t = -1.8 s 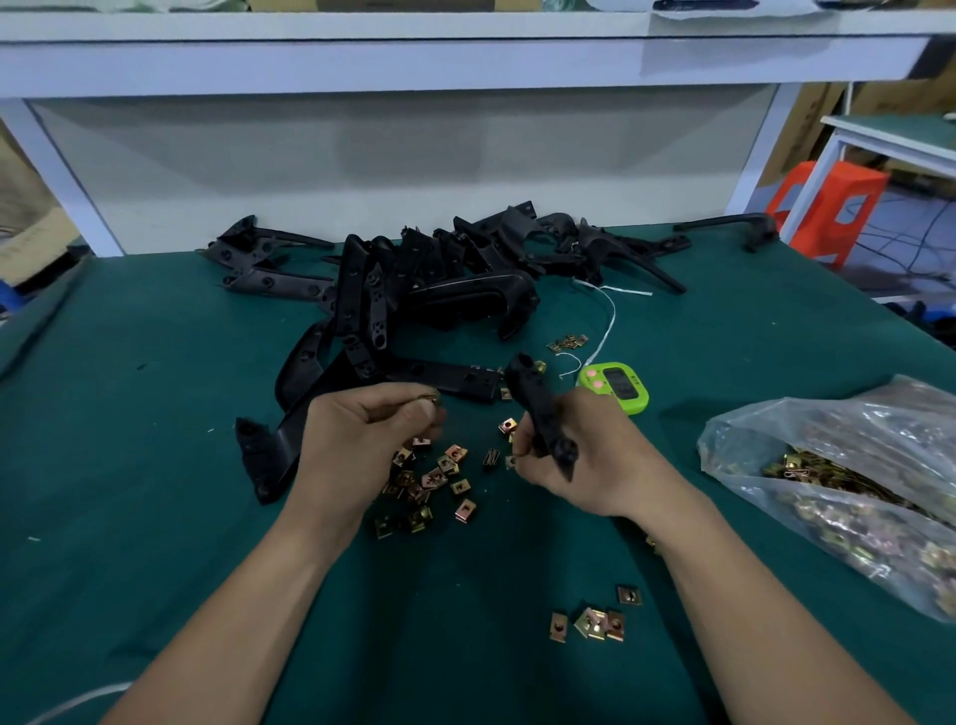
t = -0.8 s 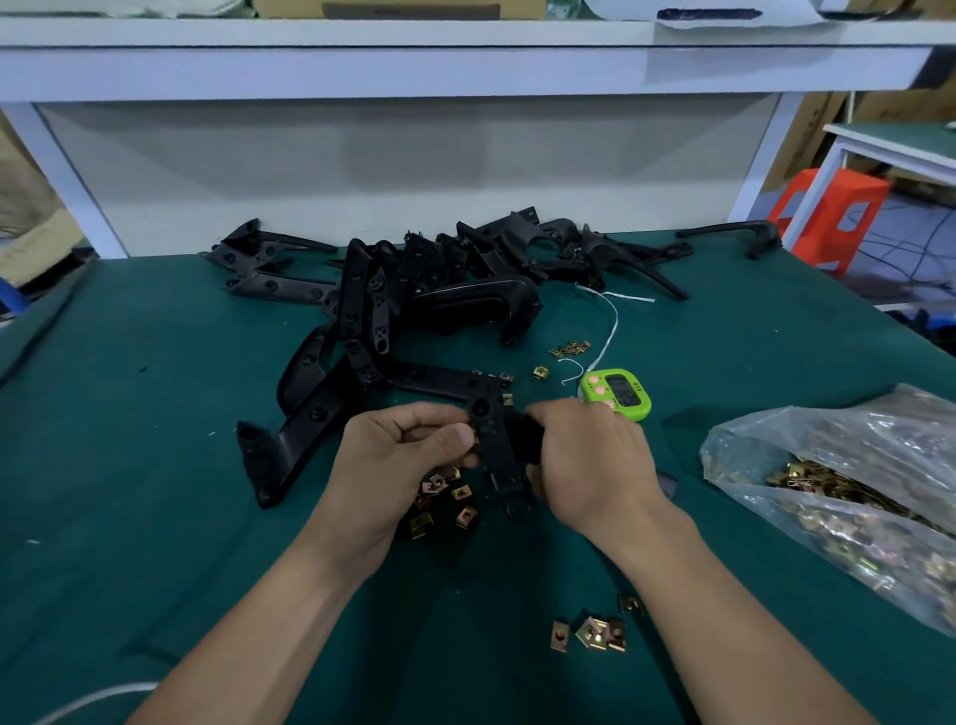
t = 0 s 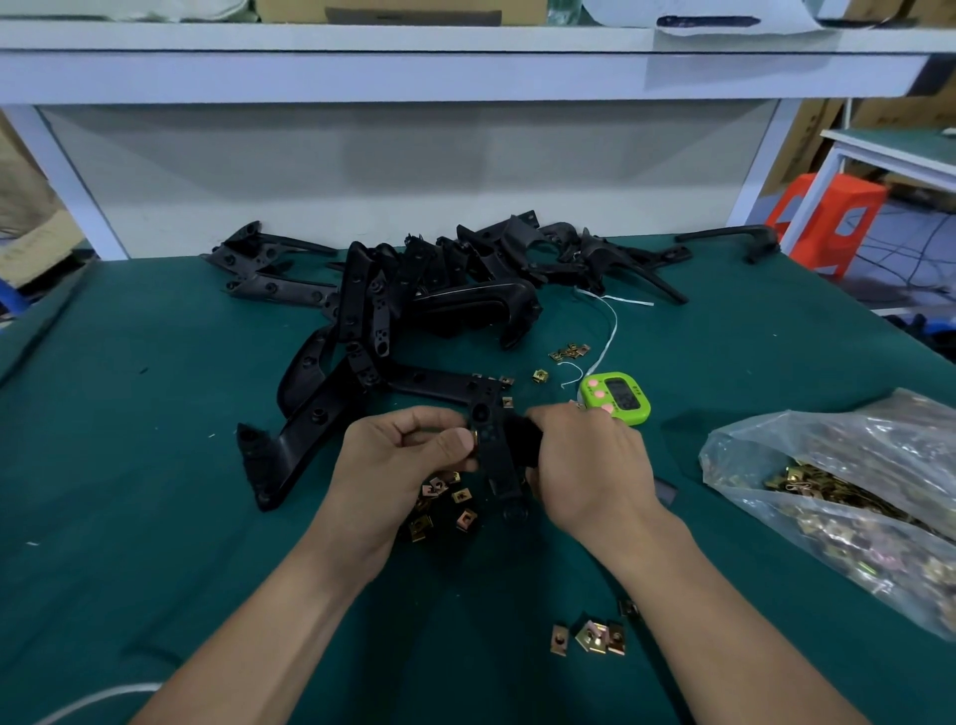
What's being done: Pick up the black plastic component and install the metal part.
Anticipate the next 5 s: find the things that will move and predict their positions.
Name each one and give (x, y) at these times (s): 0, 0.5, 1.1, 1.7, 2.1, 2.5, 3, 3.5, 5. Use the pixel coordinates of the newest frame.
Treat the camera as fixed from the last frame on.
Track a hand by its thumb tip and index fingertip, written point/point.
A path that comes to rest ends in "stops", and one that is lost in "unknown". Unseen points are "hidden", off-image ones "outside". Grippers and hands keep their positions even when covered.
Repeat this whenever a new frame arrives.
black plastic bracket: (517, 439) (508, 443) (500, 462) (573, 410) (555, 418) (547, 425) (543, 428) (540, 430) (513, 447)
brass clip nut: (472, 437) (465, 431) (512, 402) (548, 379) (529, 393) (517, 400) (512, 413) (509, 417) (481, 424)
brass clip nut: hidden hidden hidden hidden hidden (484, 443) (503, 455) (503, 470) (494, 484)
left hand: (473, 441)/(470, 431) (462, 427)/(459, 428) (467, 439)/(452, 435) (502, 485)/(542, 458) (500, 464)/(506, 469) (487, 457)/(496, 434) (497, 465)/(508, 459) (502, 486)/(515, 482) (510, 509)/(492, 484)
right hand: (560, 460)/(536, 446) (557, 461)/(530, 447) (532, 462)/(518, 447) (575, 432)/(576, 411) (556, 443)/(558, 418) (550, 445)/(548, 421) (579, 436)/(551, 423) (565, 444)/(544, 431) (495, 475)/(498, 434)

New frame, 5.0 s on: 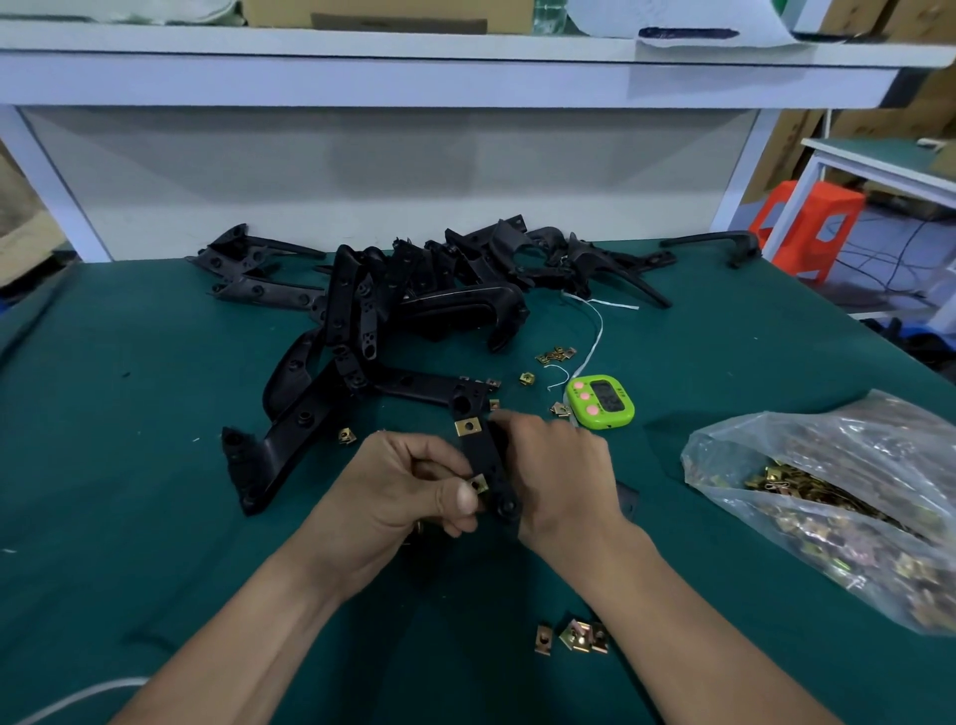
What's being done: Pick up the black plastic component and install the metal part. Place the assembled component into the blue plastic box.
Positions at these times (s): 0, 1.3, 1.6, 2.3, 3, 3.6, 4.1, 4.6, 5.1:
black plastic bracket: (499, 448) (505, 442) (504, 430) (664, 462) outside hidden hidden hidden hidden
black plastic bracket: (462, 302) (462, 302) (462, 302) (462, 302) (462, 302) (462, 302) (462, 302) (452, 314) (534, 281)
brass clip nut: (468, 426) (477, 418) (473, 411) (595, 395) hidden hidden hidden hidden hidden
brass clip nut: (478, 484) (494, 471) hidden hidden hidden hidden hidden hidden hidden
left hand: (493, 509)/(477, 485) (492, 471)/(491, 495) (485, 453)/(483, 503) (604, 437)/(642, 414) outside (749, 351)/(805, 334) (419, 412)/(446, 405) (458, 454)/(464, 444) (459, 464)/(471, 431)
right hand: (482, 477)/(484, 436) (524, 468)/(516, 434) (530, 451)/(522, 424) (645, 506)/(650, 485) outside (787, 378)/(770, 377) (522, 368)/(526, 318) (475, 321)/(481, 289) (501, 301)/(528, 318)

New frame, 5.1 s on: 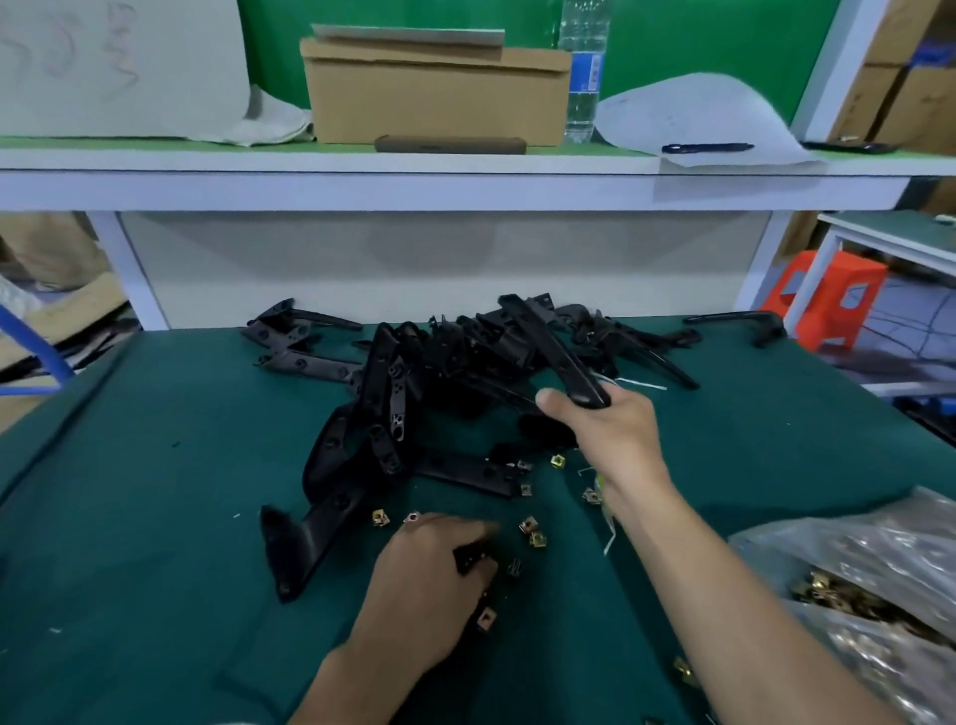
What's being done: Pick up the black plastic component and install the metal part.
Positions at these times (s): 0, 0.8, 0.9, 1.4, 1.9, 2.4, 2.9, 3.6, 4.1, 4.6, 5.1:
black plastic bracket: (565, 366) (514, 457) (498, 482) (539, 519) (600, 472) (652, 612) (586, 482) (566, 507) (546, 504) stops
small bunch of brass clip nuts: outside outside outside outside outside (567, 660) (525, 584) hidden hidden hidden hidden
left hand: (492, 554)/(504, 519) (446, 518)/(461, 482) (423, 524)/(452, 482) (492, 547)/(522, 494) (488, 568)/(505, 535) (617, 704)/(647, 686) (493, 591)/(516, 566) (472, 510)/(500, 543) (461, 518)/(467, 521) (488, 529)/(490, 527) (481, 522)/(486, 523)
right hand: (536, 392)/(561, 408) (534, 479)/(558, 438) (574, 456)/(572, 440) (540, 540)/(550, 513) (621, 520)/(614, 501) (689, 692)/(696, 680) (570, 551)/(562, 540) (576, 542)/(568, 527) stops

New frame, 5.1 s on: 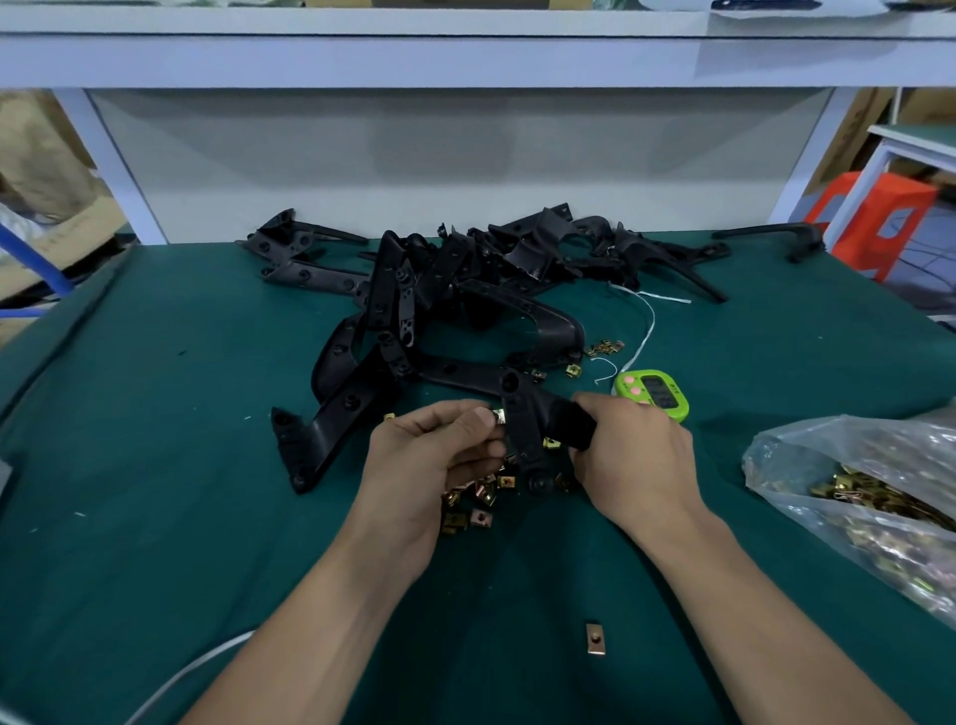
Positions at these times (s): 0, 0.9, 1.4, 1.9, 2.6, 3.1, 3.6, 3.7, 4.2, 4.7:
black plastic bracket: (563, 420) (561, 433) (553, 466) (613, 402) (573, 422) (583, 422) (589, 434) stops
brass clip nut: (499, 416) (510, 428) (514, 445) (595, 343) (551, 358) (603, 349) (596, 366) (594, 360) (599, 355) (595, 351)
left hand: (495, 414)/(501, 415) (511, 432)/(508, 438) (524, 442)/(517, 486) (524, 462)/(517, 396) (500, 466)/(517, 442) (534, 464)/(548, 463) (552, 494)/(559, 478) (554, 497)/(564, 470) (549, 496)/(561, 474) (540, 500)/(553, 480)
right hand: (589, 442)/(579, 433) (634, 463)/(599, 447) (576, 477)/(553, 450) (608, 420)/(613, 419) (558, 438)/(577, 460) (539, 458)/(545, 479) (554, 474)/(562, 497) (550, 465)/(562, 493) (547, 466)/(568, 488) (544, 490)/(573, 494)

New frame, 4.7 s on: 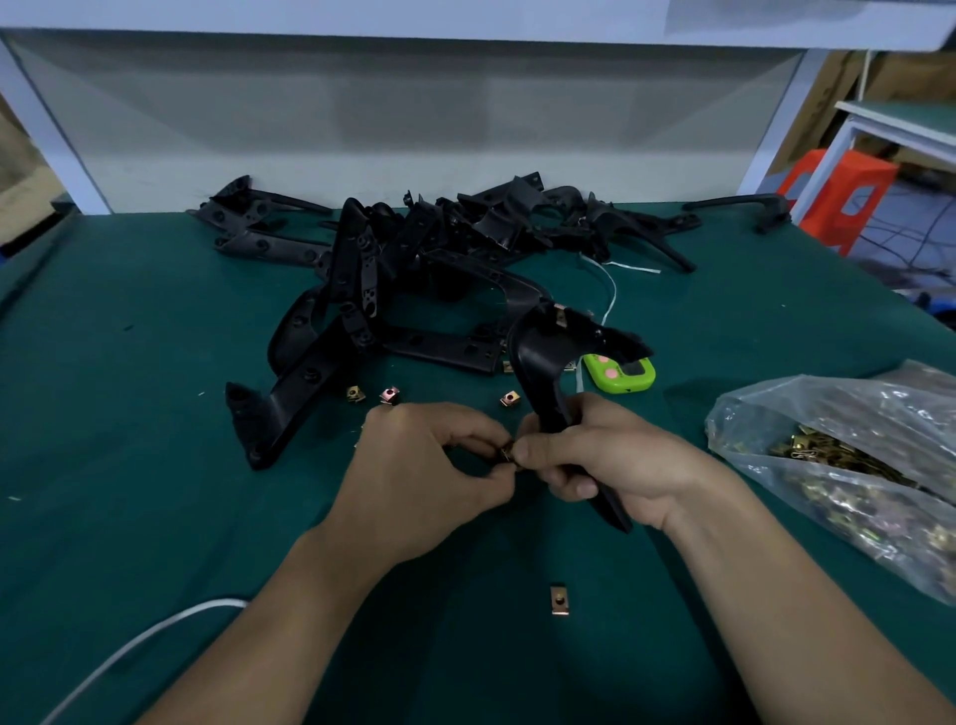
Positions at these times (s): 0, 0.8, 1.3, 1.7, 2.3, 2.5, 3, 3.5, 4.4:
black plastic bracket: (550, 399) (555, 391) (547, 391) (540, 397) (544, 399) (549, 385) (545, 384) (558, 384) (566, 378)
brass clip nut: (560, 315) (572, 304) (564, 310) (564, 311) (565, 313) (583, 301) (575, 301) (605, 297) (610, 295)
brass clip nut: (506, 453) (515, 462) (502, 465) (498, 462) (498, 446) (488, 443) (490, 445) (498, 458) (507, 429)
left hand: (505, 467)/(518, 446) (535, 488)/(514, 451) (515, 486)/(506, 461) (504, 484)/(510, 457) (515, 462)/(500, 450) (510, 468)/(490, 443) (507, 467)/(484, 445) (505, 468)/(498, 465) (504, 419)/(506, 436)
right hand: (510, 458)/(538, 460) (520, 469)/(544, 457) (511, 467)/(512, 460) (501, 462)/(519, 469) (498, 450)/(509, 449) (498, 442)/(496, 437) (485, 459)/(504, 450) (498, 466)/(495, 444) (504, 429)/(513, 422)

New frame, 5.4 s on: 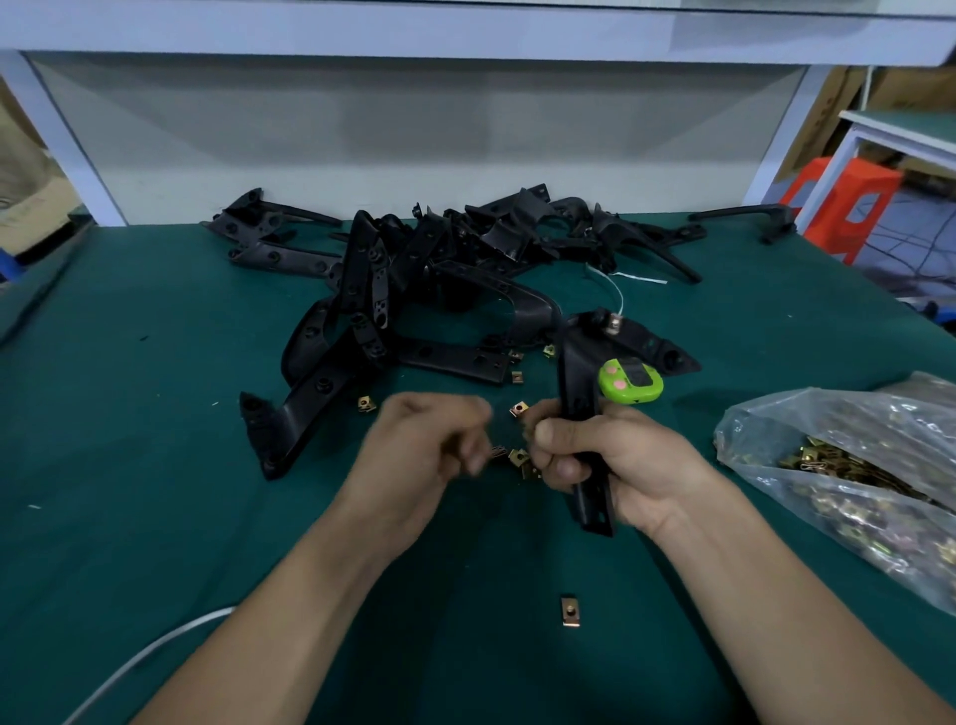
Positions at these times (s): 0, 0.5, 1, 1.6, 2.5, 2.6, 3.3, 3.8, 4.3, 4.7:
black plastic bracket: (580, 399) (581, 404) (575, 393) (562, 402) (559, 408) (556, 413) (542, 416) (535, 415) (588, 379) (893, 345)
brass clip nut: (614, 323) (562, 342) (531, 362) (515, 373) (511, 381) (513, 381) (501, 374) (483, 405) hidden hidden
brass clip nut: hidden hidden (506, 428) (507, 423) (523, 436) (528, 437) (514, 431) (495, 454) hidden hidden
left hand: (493, 407)/(469, 456) (470, 391)/(472, 404) (493, 407)/(512, 429) (497, 403)/(516, 428) (518, 424)/(526, 457) (529, 422)/(527, 458) (469, 367)/(516, 438) (474, 407)/(486, 399) (530, 349)/(545, 338) (820, 261)/(837, 274)
right hand: (526, 446)/(533, 429) (571, 428)/(578, 433) (605, 421)/(595, 410) (596, 424)/(584, 407) (600, 430)/(580, 412) (582, 434)/(569, 416) (555, 442)/(559, 430) (533, 443)/(531, 385) (577, 408)/(578, 397) (902, 415)/(888, 388)

